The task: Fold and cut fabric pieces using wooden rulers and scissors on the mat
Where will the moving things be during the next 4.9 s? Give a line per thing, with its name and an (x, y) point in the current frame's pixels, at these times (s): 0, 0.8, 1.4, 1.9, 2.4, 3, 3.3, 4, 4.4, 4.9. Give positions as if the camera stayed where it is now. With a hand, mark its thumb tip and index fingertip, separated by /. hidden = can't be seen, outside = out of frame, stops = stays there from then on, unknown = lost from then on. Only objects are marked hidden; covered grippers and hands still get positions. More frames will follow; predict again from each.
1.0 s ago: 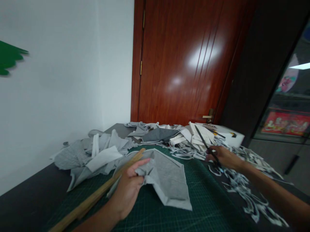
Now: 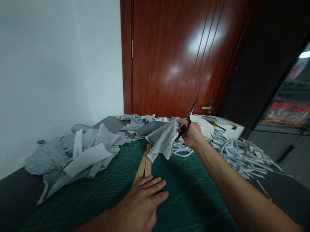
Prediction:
light gray fabric piece: (154, 138) (150, 145) (144, 149) (129, 126) (128, 136) (134, 138) (117, 131) (101, 126) (105, 128) (112, 130)
black scissors: (176, 135) (176, 140) (172, 145) (176, 130) (169, 143) (168, 145) (159, 154) (142, 167) stops
long wooden ruler: (140, 173) (77, 218) stops
short wooden ruler: (148, 166) (92, 194) stops
left hand: (153, 211)/(174, 193) (150, 142)/(154, 142) (154, 155)/(149, 140) (144, 139)/(141, 125) (148, 143)/(144, 139) (149, 152)/(140, 152) (136, 139)/(129, 134) (129, 135)/(121, 128) (130, 134)/(125, 127) (135, 140)/(131, 131)

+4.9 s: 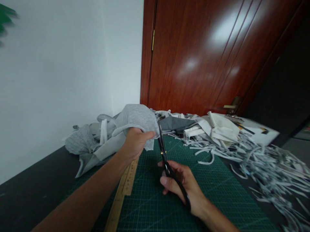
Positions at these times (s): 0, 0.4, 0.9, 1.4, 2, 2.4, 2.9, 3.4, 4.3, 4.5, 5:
light gray fabric piece: (138, 120) (141, 121) (142, 122) (142, 123) (146, 127) (147, 126) (148, 127) stops
right hand: (157, 182)/(157, 169) (159, 176)/(159, 167) (160, 175)/(162, 171) (161, 175)/(162, 173) (156, 178)/(162, 175) (155, 182)/(161, 176) (155, 187)/(159, 176) (158, 182)/(161, 175) (158, 181)/(160, 173) (158, 180)/(160, 173) (159, 177)/(161, 174)

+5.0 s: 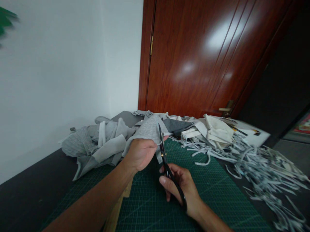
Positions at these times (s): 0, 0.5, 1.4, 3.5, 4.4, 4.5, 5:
light gray fabric piece: (149, 129) (150, 129) (153, 133) (153, 134) stops
left hand: (160, 145)/(162, 121) (160, 145)/(161, 121) (162, 149)/(167, 128) (160, 153)/(168, 139) (160, 155)/(169, 129) (160, 154)/(168, 128) (151, 130)/(152, 126)

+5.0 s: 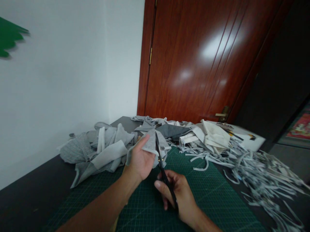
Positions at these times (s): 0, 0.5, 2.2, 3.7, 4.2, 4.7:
left hand: (150, 136)/(151, 132) (150, 143)/(147, 133) (146, 135)/(147, 134) (156, 143)/(160, 144) (155, 143)/(159, 145) (158, 145)/(157, 151)
right hand: (153, 183)/(157, 183) (149, 189)/(155, 185) (157, 181)/(157, 186) (159, 180)/(157, 182) stops

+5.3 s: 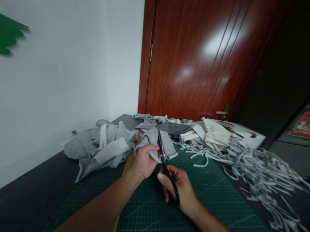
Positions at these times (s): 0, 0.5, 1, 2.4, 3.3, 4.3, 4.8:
left hand: (160, 147)/(159, 143) (152, 135)/(148, 131) (147, 131)/(147, 129) (158, 140)/(159, 140) (161, 145)/(161, 150) (155, 141)/(158, 142) unknown
right hand: (156, 175)/(159, 178) (153, 180)/(157, 182) (151, 183)/(156, 183) (160, 174)/(159, 183) (164, 168)/(159, 177) (159, 171)/(162, 188) (155, 178)/(157, 184)

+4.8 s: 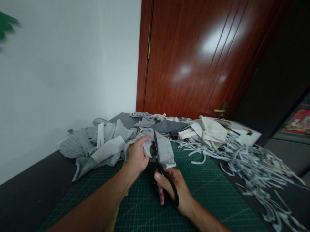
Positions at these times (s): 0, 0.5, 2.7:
light gray fabric piece: (153, 143) (152, 143) (147, 135)

